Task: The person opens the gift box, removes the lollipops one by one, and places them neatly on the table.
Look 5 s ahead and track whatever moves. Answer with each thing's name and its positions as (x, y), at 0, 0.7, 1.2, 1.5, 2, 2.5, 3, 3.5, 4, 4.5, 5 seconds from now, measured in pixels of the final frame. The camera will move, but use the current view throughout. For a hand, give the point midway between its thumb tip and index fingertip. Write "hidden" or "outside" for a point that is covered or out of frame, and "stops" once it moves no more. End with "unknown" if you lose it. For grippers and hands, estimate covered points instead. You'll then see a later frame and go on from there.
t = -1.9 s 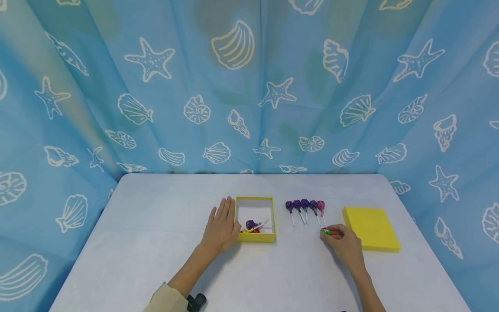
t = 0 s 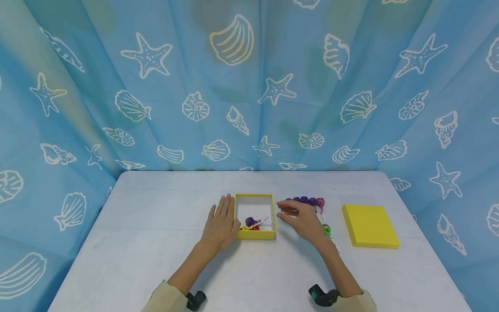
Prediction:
purple lollipop: (250, 221) (250, 221) (249, 220) (246, 219) (244, 214) (246, 203) (267, 198) (298, 212) (312, 229) (317, 230) (317, 229)
right hand: (281, 208) (256, 213) (252, 217) (248, 217) (246, 212) (249, 202) (269, 198) (300, 211) (313, 226) (317, 227) (318, 228)

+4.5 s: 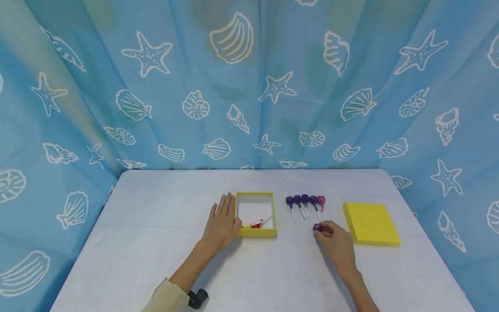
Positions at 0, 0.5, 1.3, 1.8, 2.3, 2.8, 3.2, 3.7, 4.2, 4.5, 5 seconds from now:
yellow lollipop: (245, 227) (245, 227) (245, 227) (245, 227) (245, 227) (245, 227) (245, 227) (245, 227) (244, 226) (243, 225) (242, 218)
right hand: (317, 225) (319, 225) (320, 226) (320, 225) (306, 215) (266, 210) (251, 213) (247, 220) (246, 222) (245, 223) (244, 216)

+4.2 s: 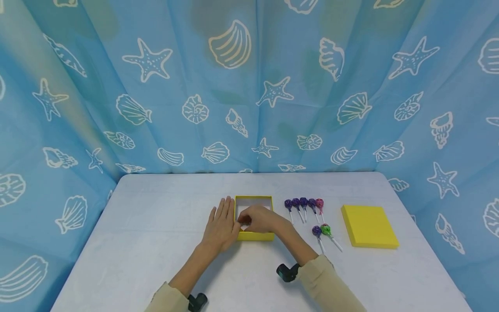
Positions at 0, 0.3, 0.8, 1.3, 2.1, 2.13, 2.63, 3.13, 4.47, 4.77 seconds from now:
yellow lollipop: (243, 229) (242, 228) (240, 221) (243, 208) (285, 211) (288, 213) (305, 227) (308, 229) stops
right hand: (245, 225) (244, 226) (243, 219) (246, 207) (288, 210) (290, 211) (307, 226) (309, 228) stops

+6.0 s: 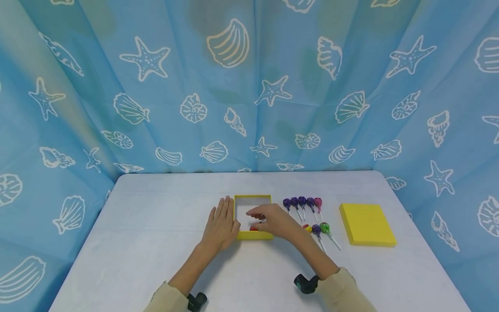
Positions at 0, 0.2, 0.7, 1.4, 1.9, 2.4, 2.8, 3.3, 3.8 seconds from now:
red lollipop: (253, 229) (253, 229) (254, 226) (254, 223) (251, 214) (269, 202) (292, 205) (297, 215) (297, 217)
right hand: (253, 217) (252, 219) (252, 224) (254, 225) (251, 214) (269, 201) (291, 203) (296, 212) (295, 214)

